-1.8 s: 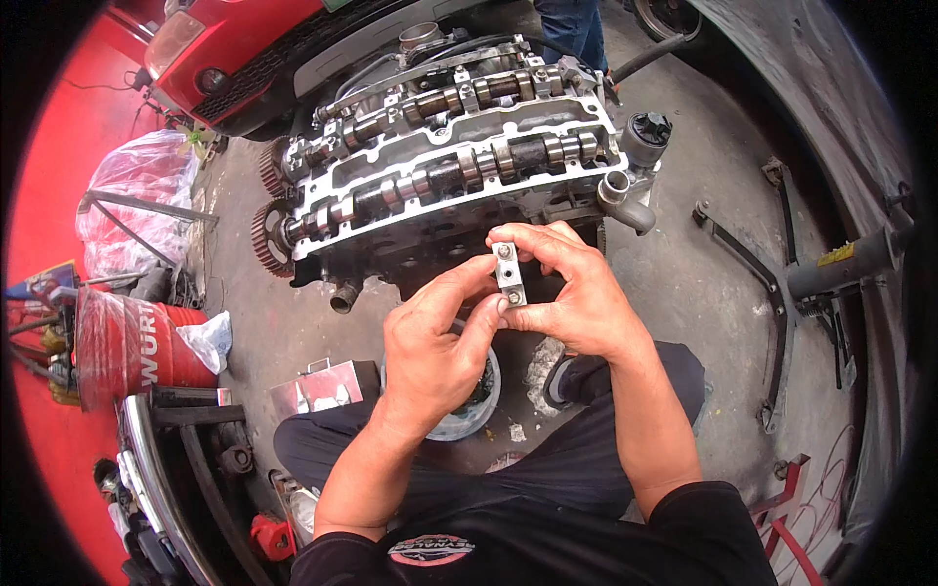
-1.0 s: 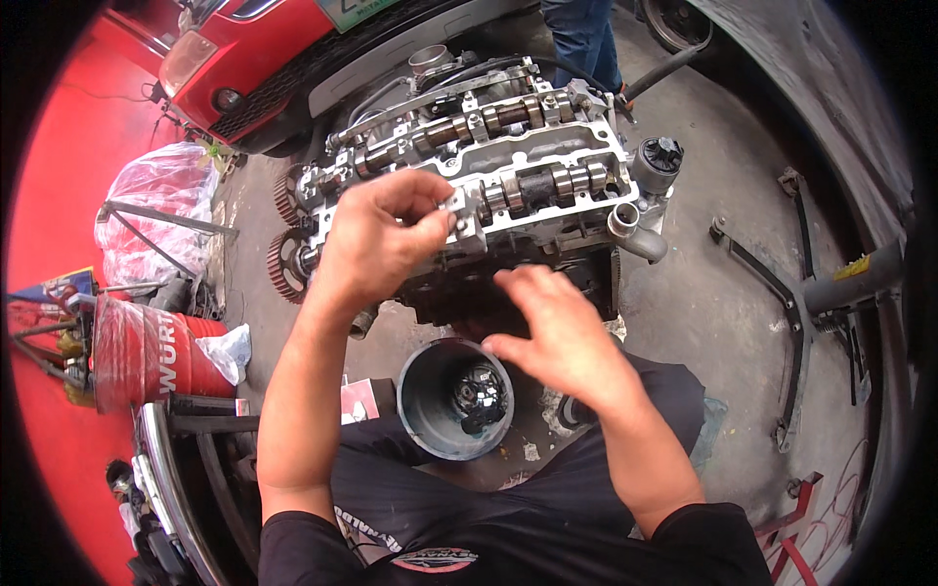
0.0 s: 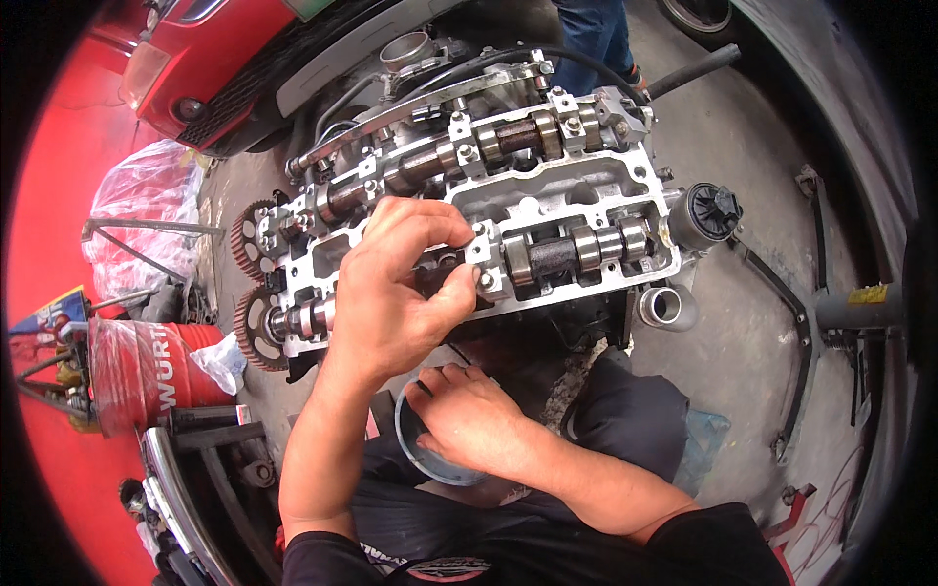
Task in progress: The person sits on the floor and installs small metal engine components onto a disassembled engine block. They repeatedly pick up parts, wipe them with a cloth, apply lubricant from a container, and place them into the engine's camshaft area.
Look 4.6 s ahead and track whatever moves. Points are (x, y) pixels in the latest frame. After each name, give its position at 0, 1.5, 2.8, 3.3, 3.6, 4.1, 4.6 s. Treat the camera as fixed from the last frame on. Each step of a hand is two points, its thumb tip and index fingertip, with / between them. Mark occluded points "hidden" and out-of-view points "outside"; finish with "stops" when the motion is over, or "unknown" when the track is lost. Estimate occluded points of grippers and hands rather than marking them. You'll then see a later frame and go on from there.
left hand: (451, 274)/(455, 238) (467, 282)/(479, 264) (480, 237)/(461, 218) (487, 222)/(473, 215) (486, 226)/(462, 215) (474, 243)/(469, 229) (463, 247)/(469, 227)
right hand: (428, 436)/(424, 393) (431, 425)/(427, 395) (550, 276)/(546, 247) (552, 268)/(546, 245) stops

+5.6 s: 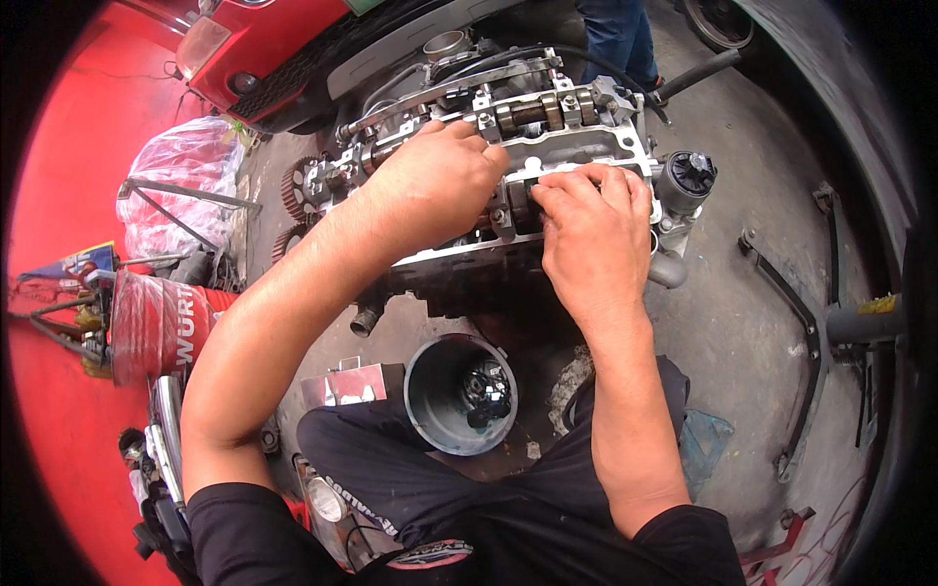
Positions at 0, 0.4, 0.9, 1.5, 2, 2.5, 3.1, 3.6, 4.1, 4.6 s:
white cloth rag: hidden hidden hidden hidden hidden hidden hidden hidden (368, 410) (309, 395)
left hand: (474, 191)/(477, 179) (476, 197)/(485, 179) (494, 221)/(481, 217) (488, 219)/(492, 213) (486, 220)/(493, 210) (488, 178)/(479, 171) (233, 329)/(216, 293) (331, 487)/(316, 476) (382, 462)/(358, 457) (294, 400)/(299, 389)
right hand: (554, 214)/(546, 195) (509, 240)/(527, 215) (507, 241)/(526, 237) (499, 237)/(523, 240) (499, 238)/(522, 239) (494, 218)/(510, 208) (483, 201)/(529, 189) (601, 106)/(596, 89) (619, 87)/(658, 88) (357, 388)/(370, 358)

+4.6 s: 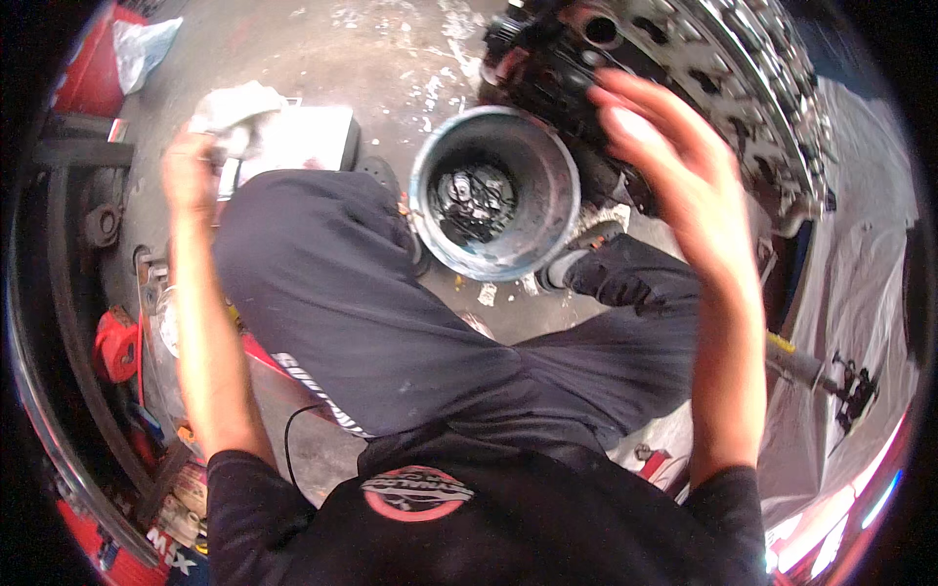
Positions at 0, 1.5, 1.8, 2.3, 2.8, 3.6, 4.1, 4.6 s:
white cloth rag: (234, 114) hidden hidden hidden hidden (197, 76) (179, 49) (235, 35)
tangled black rubber gasket: (473, 202) (473, 204) (468, 217) (471, 210) (536, 172) (275, 159) stops
left hand: (201, 120)/(216, 103) outside outside outside unknown
right hand: (624, 104)/(608, 75) (483, 217)/(488, 190) (474, 226)/(469, 224) (497, 205)/(496, 210) (569, 183)/(550, 167) (262, 55)/(276, 36) (411, 60)/(408, 48) (471, 227)/(485, 219)

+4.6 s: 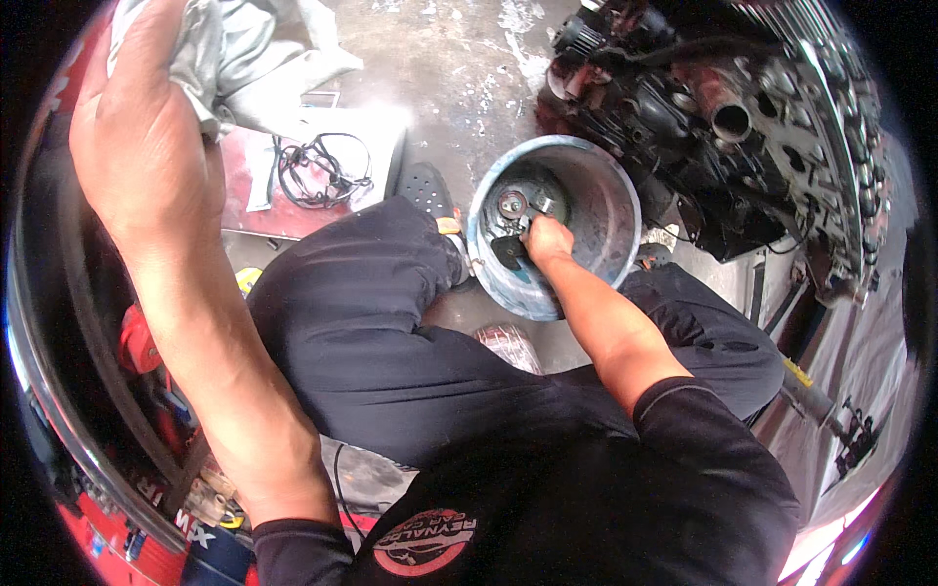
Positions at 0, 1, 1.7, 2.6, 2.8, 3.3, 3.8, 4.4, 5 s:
silver camshaft bearing cap with bolts: hidden (639, 293) (635, 293) (636, 296) (659, 296) (647, 295) (657, 299) (664, 282) (659, 277)
white cloth rag: (256, 59) (620, 238) (630, 255) (596, 222) (560, 250) (613, 305) (565, 261) (630, 314) (630, 284)
left hand: (160, 25)/outside (636, 268)/(631, 248) (650, 273)/(651, 252) (627, 247)/(623, 226) (596, 260)/(591, 241) (638, 330)/(632, 314) (590, 269)/(591, 257) (633, 338)/(648, 317) (653, 312)/(633, 284)
right hand: (523, 237)/(537, 228) (651, 301)/(619, 278) (647, 267)/(617, 259) (661, 269)/(637, 287) (679, 269)/(656, 289) (671, 280)/(632, 279) (670, 274)/(647, 283) (681, 265)/(656, 269) (679, 265)/(653, 265)

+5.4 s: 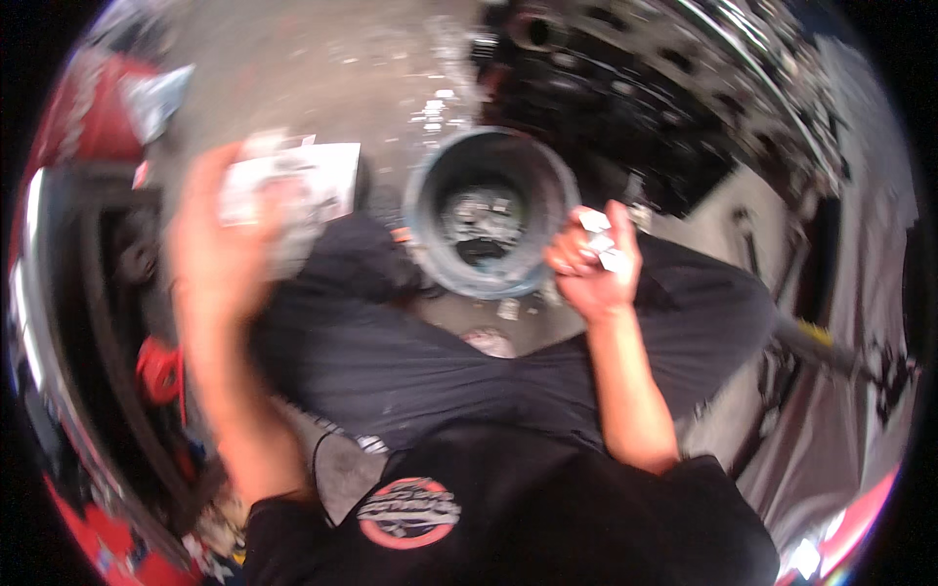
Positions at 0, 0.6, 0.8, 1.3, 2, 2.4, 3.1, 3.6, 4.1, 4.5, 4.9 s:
silver camshaft bearing cap with bolts: (599, 242) (598, 251) (596, 249) (552, 239) (536, 246) (539, 246) (581, 189) (617, 214) (636, 228) (623, 217) (643, 238)
left hand: (281, 180)/(247, 151) (269, 189)/(266, 139) (497, 313)/(550, 261) (543, 295)/(530, 231) (510, 275)/(521, 244) (513, 274)/(524, 241) (150, 318)/(138, 310) (256, 336)/(254, 325) (230, 341)/(230, 328) (240, 379)/(232, 367) (239, 346)/(239, 334)
right hand: (621, 204)/(578, 214) (626, 201)/(575, 219) (615, 195)/(570, 220) (570, 202)/(538, 221) (544, 283)/(541, 206) (542, 278)/(545, 202) (594, 162)/(553, 161) (630, 192)/(595, 194) (647, 206)/(612, 206) (636, 196)/(601, 195) (658, 224)/(630, 218)

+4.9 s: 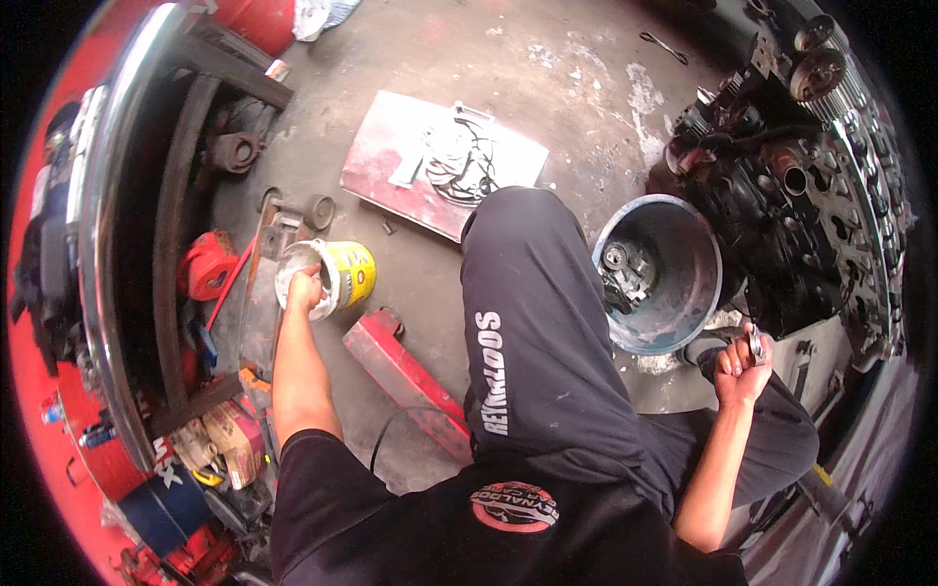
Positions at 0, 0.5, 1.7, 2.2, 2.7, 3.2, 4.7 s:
silver camshaft bearing cap with bolts: (753, 343) (762, 366) (747, 322) (751, 347) (745, 344) (772, 332) (835, 293)
left hand: (318, 284)/(322, 272) (336, 270)/(341, 268) (507, 280)/(500, 208) (727, 388)/(752, 335) (708, 378)/(745, 328) (740, 364)/(797, 312) (819, 326)/(845, 253)
right hand: (767, 335)/(751, 323) (774, 358)/(757, 345) (758, 307)/(743, 304) (767, 325)/(747, 319) (765, 325)/(746, 318) (781, 328)/(775, 314) (828, 329)/(848, 267)

